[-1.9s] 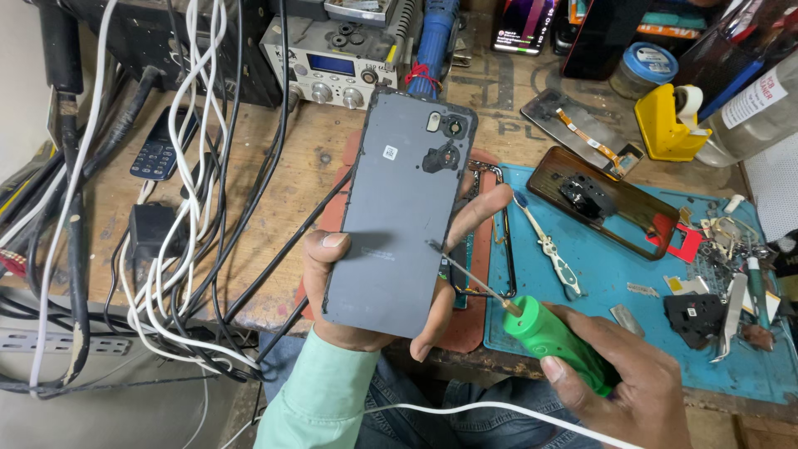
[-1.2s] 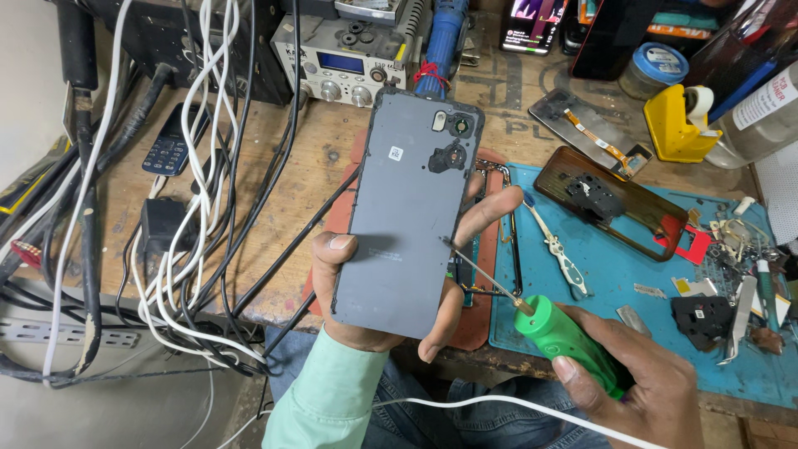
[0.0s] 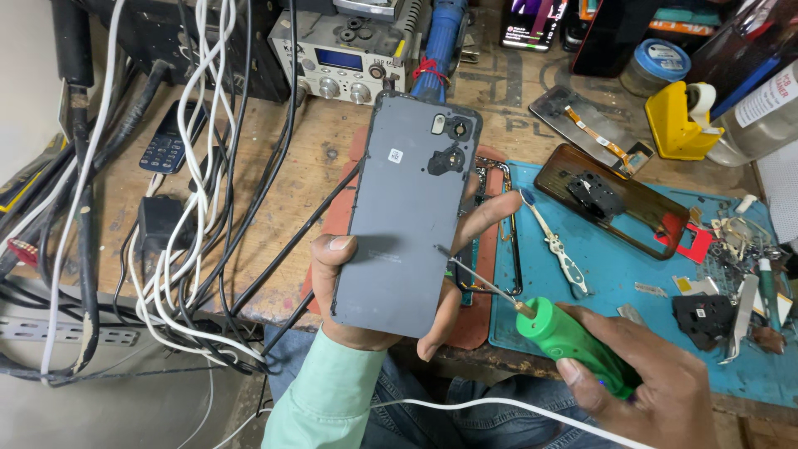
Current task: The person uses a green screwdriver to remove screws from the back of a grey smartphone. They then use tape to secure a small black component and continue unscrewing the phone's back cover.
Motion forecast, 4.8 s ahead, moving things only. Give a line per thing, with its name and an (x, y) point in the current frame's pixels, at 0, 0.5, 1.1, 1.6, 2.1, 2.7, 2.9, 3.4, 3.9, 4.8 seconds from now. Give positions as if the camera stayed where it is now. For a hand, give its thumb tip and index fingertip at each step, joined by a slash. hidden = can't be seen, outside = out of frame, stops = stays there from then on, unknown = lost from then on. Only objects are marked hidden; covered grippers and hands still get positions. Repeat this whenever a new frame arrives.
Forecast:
grey smartphone back cover: (407, 213) (413, 226) (419, 235) (414, 234) (421, 237) (419, 238) (420, 237) (415, 236) (422, 238) (421, 239)
green electric screwdriver: (566, 340) (580, 326) (572, 328) (575, 335) (583, 324) (583, 323) (583, 324) (582, 324) (575, 327) (577, 316)
left hand: (341, 235)/(450, 150) (345, 243)/(464, 160) (357, 274)/(454, 162) (351, 271)/(464, 154) (357, 272)/(476, 171) (365, 284)/(466, 160) (368, 283)/(470, 163) (356, 274)/(467, 153) (359, 284)/(475, 187) (360, 284)/(478, 190)
right hand: (566, 370)/(580, 319) (576, 345)/(588, 296) (570, 348)/(574, 300) (575, 357)/(579, 307) (585, 344)/(593, 296) (582, 349)/(591, 298) (582, 349)/(590, 300) (583, 350)/(590, 301) (579, 352)/(586, 301) (582, 338)/(592, 292)

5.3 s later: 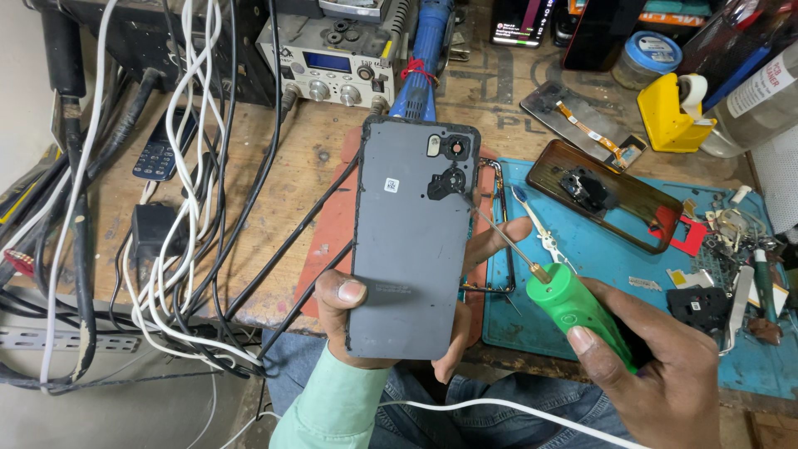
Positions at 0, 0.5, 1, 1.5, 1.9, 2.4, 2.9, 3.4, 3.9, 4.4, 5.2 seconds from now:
grey smartphone back cover: (413, 238) (409, 246) (413, 246) (414, 246) (415, 244) (416, 242) (439, 198) (483, 193) (491, 191) (524, 208) (516, 238)
green electric screwdriver: (572, 311) (595, 291) (583, 328) (588, 320) (587, 319) (584, 316) (562, 330) (542, 334) (539, 332) (550, 312) (540, 323)
left hand: (355, 286)/(458, 149) (345, 292)/(452, 160) (348, 295)/(452, 179) (339, 292)/(482, 221) (348, 303)/(479, 213) (346, 302)/(474, 214) (375, 181)/(483, 212) (426, 181)/(511, 211) (413, 179)/(506, 211) (382, 197)/(531, 242) (454, 275)/(497, 192)
right hand: (576, 331)/(587, 283) (599, 315)/(609, 276) (583, 351)/(588, 300) (590, 344)/(599, 294) (588, 343)/(599, 296) (586, 340)/(598, 293) (560, 354)/(562, 299) (533, 359)/(544, 299) (529, 358)/(541, 303) (555, 334)/(555, 283) (531, 340)/(541, 291)

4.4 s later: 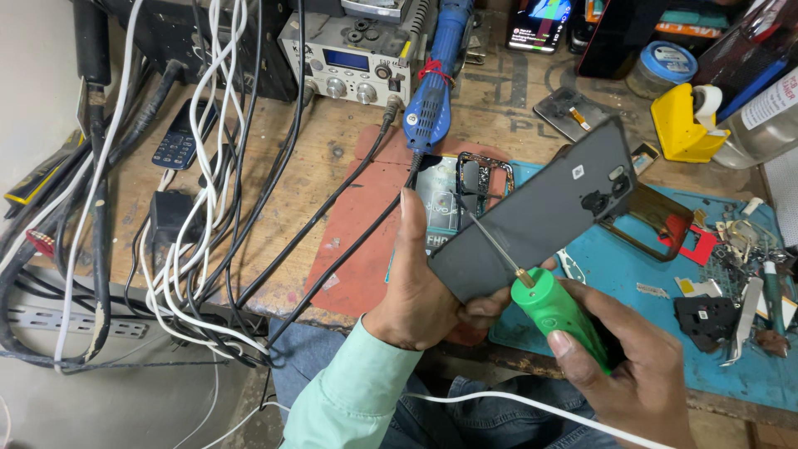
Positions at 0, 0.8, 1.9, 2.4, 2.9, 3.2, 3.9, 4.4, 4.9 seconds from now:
grey smartphone back cover: (534, 210) (524, 240) (521, 228) (521, 228) (517, 231) (513, 234) (512, 237) stops
green electric screwdriver: (555, 316) (544, 326) (539, 326) (543, 322) (548, 325) (544, 326) (541, 329) (543, 328) (554, 318)
left hand: (394, 193)/(539, 244) (461, 274)/(507, 194) (468, 284)/(501, 185) (465, 281)/(493, 201) (461, 286)/(490, 199) (462, 288)/(492, 203) (457, 293)/(487, 209) (458, 297)/(485, 210) (453, 301)/(476, 210)
right hand: (559, 338)/(561, 288) (535, 342)/(547, 294) (533, 343)/(544, 298) (541, 339)/(554, 298) (547, 345)/(559, 300) (542, 344)/(553, 298) (541, 348)/(551, 303) (542, 347)/(553, 305) (555, 336)/(571, 299)

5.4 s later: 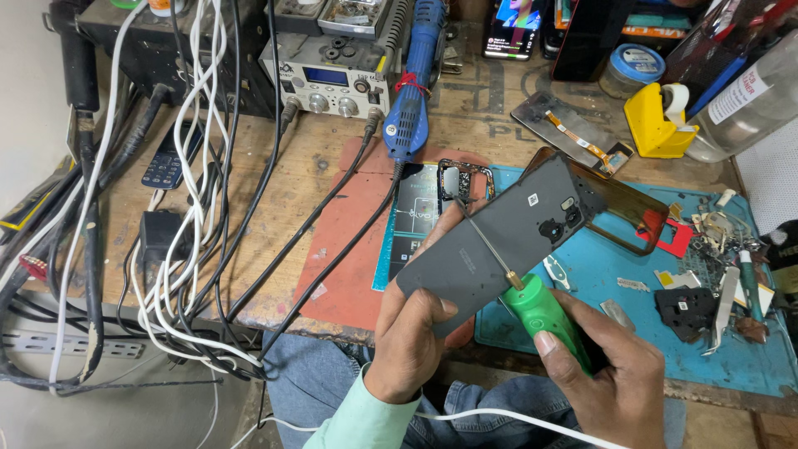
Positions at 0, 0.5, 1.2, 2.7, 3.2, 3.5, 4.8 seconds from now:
grey smartphone back cover: (493, 244) (490, 244) (489, 249) (483, 253) (481, 253) (477, 259) (472, 333)
green electric screwdriver: (542, 318) (544, 316) (552, 314) (554, 316) (553, 315) (559, 308) (567, 322)
left hand: (441, 306)/(460, 215) (438, 305)/(458, 216) (438, 312)/(456, 222) (431, 320)/(451, 224) (431, 322)/(451, 226) (431, 324)/(451, 230) (432, 337)/(519, 235)
right hand: (543, 336)/(556, 299) (544, 334)/(558, 297) (550, 331)/(567, 292) (557, 334)/(568, 290) (554, 331)/(567, 291) (559, 327)/(572, 287) (581, 334)/(562, 285)

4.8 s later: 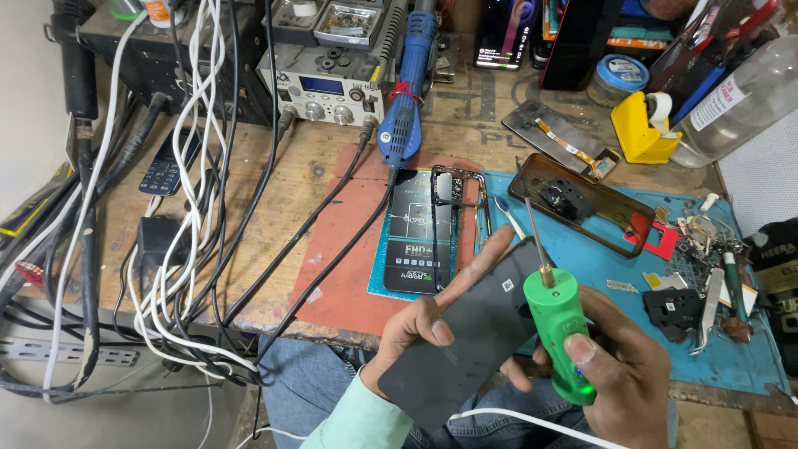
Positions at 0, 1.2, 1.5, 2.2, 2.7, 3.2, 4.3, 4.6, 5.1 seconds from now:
grey smartphone back cover: (466, 334) (446, 303) (445, 304) (442, 311) (441, 310) (440, 312) (442, 323) (441, 323) (414, 290)
green electric screwdriver: (560, 324) (527, 347) (525, 344) (525, 350) (523, 347) (528, 343) (553, 324) (551, 325) (537, 352)
left hand: (426, 338)/(511, 239) (417, 330)/(469, 200) (405, 322)/(464, 209) (389, 317)/(467, 210) (387, 318)/(462, 214) (388, 320)/(463, 217) (391, 333)/(468, 228) (390, 334)/(466, 228) (377, 298)/(405, 191)
right hand: (573, 335)/(554, 288) (521, 361)/(530, 313) (521, 360)/(527, 313) (516, 364)/(521, 316) (516, 362)/(524, 317) (517, 355)/(528, 316) (546, 338)/(565, 295) (546, 341)/(566, 301) (545, 376)/(538, 331)

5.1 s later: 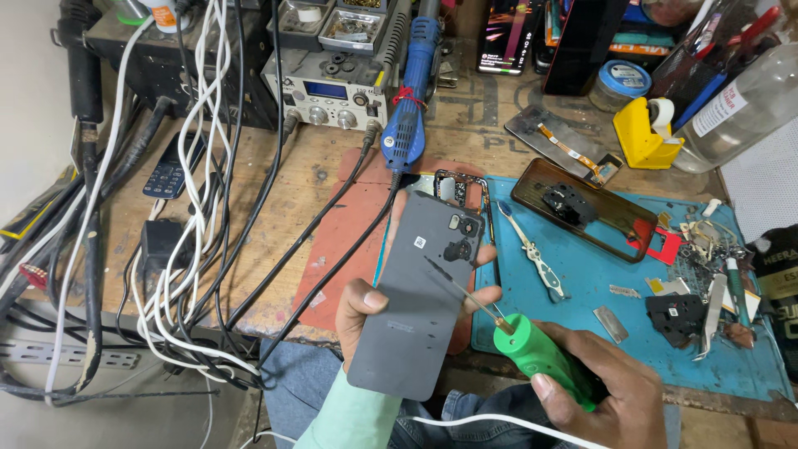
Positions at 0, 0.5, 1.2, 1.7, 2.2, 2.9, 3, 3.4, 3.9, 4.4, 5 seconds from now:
grey smartphone back cover: (416, 294) (415, 280) (419, 285) (418, 302) (417, 303) (436, 309) (444, 315) (456, 322) (456, 326) (453, 326) (451, 335)
green electric screwdriver: (539, 357) (534, 369) (528, 379) (537, 358) (545, 370) (536, 358) (526, 350) (521, 341) (530, 336) (537, 342) (544, 342)
left hand: (380, 302)/(408, 195) (378, 273)/(395, 184) (388, 282)/(402, 180) (384, 301)/(408, 186) (367, 257)/(387, 179) (405, 286)/(423, 189) (433, 308)/(443, 190) (448, 274)/(470, 208) (452, 279)/(477, 222) (439, 276)/(472, 233) (440, 281)/(474, 243)
right hand: (547, 381)/(540, 335) (526, 390)/(524, 336) (519, 402)/(518, 344) (534, 377)/(539, 328) (530, 390)/(534, 336) (531, 378)/(540, 332) (522, 374)/(533, 323) (515, 360)/(525, 313) (522, 358)/(537, 310) (528, 358)/(539, 313) (535, 361)/(547, 312)

